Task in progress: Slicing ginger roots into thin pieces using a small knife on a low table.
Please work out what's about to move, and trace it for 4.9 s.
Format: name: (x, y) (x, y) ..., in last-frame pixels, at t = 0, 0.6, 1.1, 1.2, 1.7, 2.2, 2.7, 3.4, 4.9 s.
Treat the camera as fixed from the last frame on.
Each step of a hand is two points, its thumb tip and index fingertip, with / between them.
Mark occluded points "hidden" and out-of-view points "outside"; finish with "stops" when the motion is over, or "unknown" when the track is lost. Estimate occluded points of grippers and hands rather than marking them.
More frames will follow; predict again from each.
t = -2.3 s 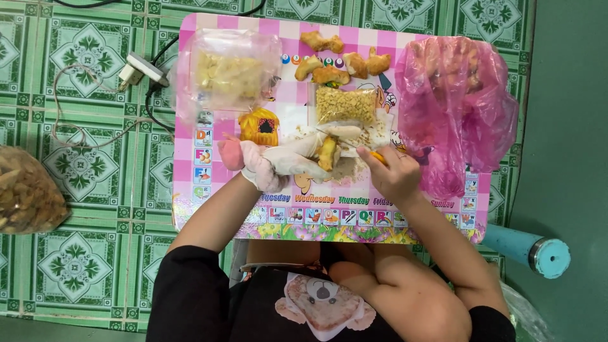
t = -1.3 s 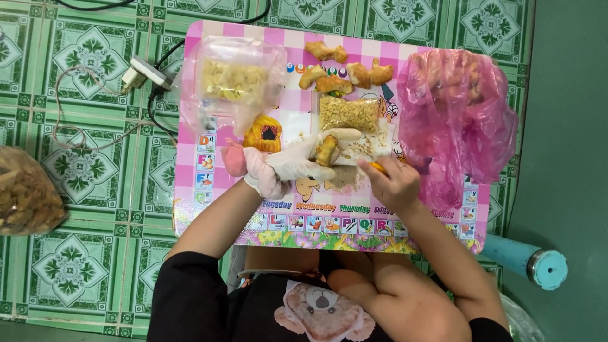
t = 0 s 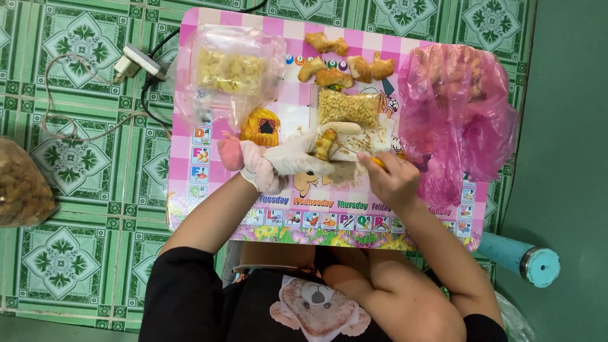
small knife with yellow handle: (366, 159) (359, 162) (356, 162) (355, 163) (360, 157) (357, 160) stops
left hand: (344, 185)/(357, 131) (337, 173)/(362, 129) (342, 188)/(360, 110) (344, 184)/(366, 116) (333, 163)/(336, 117) (339, 163)/(343, 158) (340, 168)/(351, 131) (351, 174)/(358, 120) (342, 154)/(347, 129)
right hand: (369, 163)/(361, 157) (365, 167)/(352, 163) (365, 167)/(350, 163) (363, 168)/(349, 165) (365, 169)/(351, 155) (364, 166)/(352, 159) (359, 171)/(342, 164) (363, 168)/(346, 160) (364, 171)/(347, 158)

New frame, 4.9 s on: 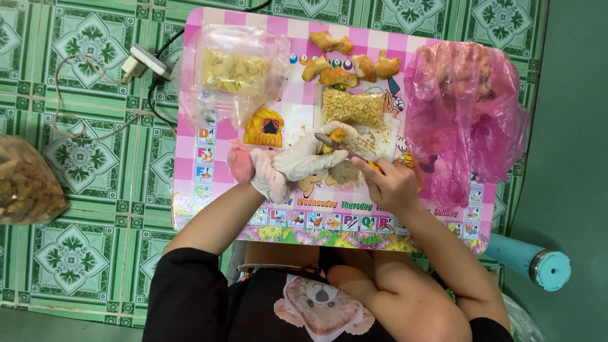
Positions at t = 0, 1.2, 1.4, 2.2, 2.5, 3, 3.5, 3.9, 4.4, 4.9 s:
left hand: (347, 155)/(352, 130) (346, 162)/(345, 141) (349, 158)/(347, 141) (350, 159)/(351, 134) (350, 157)/(350, 133) (350, 156)/(348, 129) (349, 155)/(349, 130) (351, 154)/(351, 134) (352, 150)/(350, 124) (348, 148)/(350, 136)

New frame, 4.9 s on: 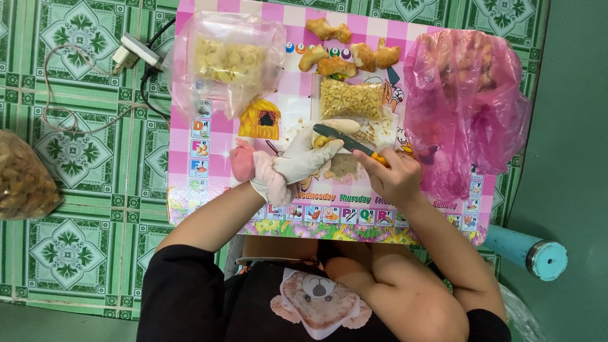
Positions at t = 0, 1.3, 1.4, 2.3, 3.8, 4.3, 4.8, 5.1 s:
partly peeled ginger piece: (323, 141) (325, 138) (325, 139) (334, 135) (326, 148) (320, 145) (289, 97) (293, 98)
small knife with yellow handle: (361, 149) (361, 148) (362, 147) (361, 158) (360, 162) (359, 159) (355, 152) (351, 153)
left hand: (347, 141)/(349, 128) (346, 141)/(351, 119) (348, 142)/(352, 118) (348, 162)/(347, 119) (348, 167)/(343, 137) (336, 144)/(342, 135) (272, 76)/(294, 83) (272, 64)/(288, 68)
right hand: (370, 162)/(354, 153) (372, 158)/(356, 153) (371, 160)/(356, 153) (364, 170)/(369, 163) (365, 174)/(371, 169) (364, 170)/(373, 167) (362, 162)/(375, 165) (360, 164)/(373, 165)

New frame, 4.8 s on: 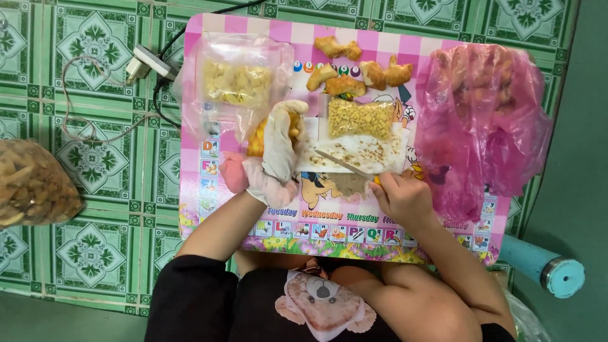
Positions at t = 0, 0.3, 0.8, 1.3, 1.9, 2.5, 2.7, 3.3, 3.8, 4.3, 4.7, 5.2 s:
partly peeled ginger piece: (295, 124) (299, 125) (304, 129) (308, 125) (306, 130) (335, 160) (338, 170) (341, 163) (347, 157) (341, 172) (339, 180) (333, 182)
small knife with yellow handle: (363, 174) (358, 175) (379, 184) (406, 180) (372, 181) (411, 169) (396, 185) (384, 181) stops
left hand: (277, 105)/(300, 110) (278, 92)/(294, 95) (271, 120)/(276, 116) (264, 136)/(262, 127) (306, 122)/(295, 99) (351, 176)/(352, 132) (357, 187)/(360, 146) (344, 178)/(362, 157) (319, 194)/(334, 172) (349, 192)/(365, 155) (361, 189)/(367, 166) (361, 186)/(363, 169)
right hand: (370, 186)/(383, 187) (367, 187)/(381, 187) (388, 189)/(403, 195) (421, 195)/(436, 202) (378, 190)/(387, 177) (421, 191)/(425, 170) (409, 197)/(402, 191) (397, 189)/(380, 189) (395, 186)/(385, 183) (395, 191)/(381, 188) stops

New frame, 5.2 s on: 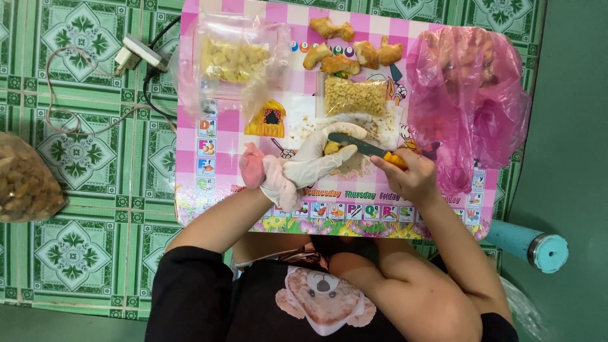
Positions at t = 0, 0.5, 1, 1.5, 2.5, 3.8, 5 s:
partly peeled ginger piece: (332, 147) (334, 143) (298, 101) (301, 106) (288, 98) (322, 147) (323, 141)
small knife with yellow handle: (376, 152) (381, 145) (372, 148) (378, 144) (378, 142) (362, 176) (364, 166)
left hand: (359, 149)/(360, 133) (362, 152)/(365, 122) (313, 94)/(316, 88) (323, 101)/(323, 93) (281, 69)/(299, 79) (337, 125)/(335, 121) (330, 114)/(333, 122)
right hand: (385, 165)/(373, 159) (390, 159)/(376, 152) (385, 163)/(372, 157) (389, 161)/(378, 152) (389, 158)/(379, 151) (376, 180)/(361, 183) (374, 173)/(359, 172)

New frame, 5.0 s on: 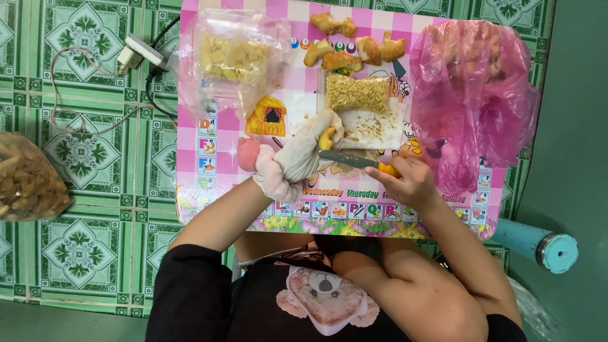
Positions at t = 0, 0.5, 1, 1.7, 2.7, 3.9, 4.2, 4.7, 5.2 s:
partly peeled ginger piece: (326, 139) (306, 127) (295, 107) (324, 114) (300, 122) (312, 120) stops
left hand: (333, 111)/(336, 120) (323, 105)/(310, 108) (313, 86)/(300, 96) (331, 89)/(325, 106) (310, 97)/(298, 102) (323, 97)/(313, 106) (321, 95)/(311, 106) (323, 93)/(312, 105) (320, 95)/(312, 98)
right hand: (378, 171)/(363, 171) (379, 174)/(370, 169) (567, 261)/(569, 255) (432, 262)/(454, 268) (401, 276)/(407, 251) (363, 293)/(365, 277) (360, 304)/(356, 284) (336, 332)/(327, 321) (390, 172)/(393, 162)

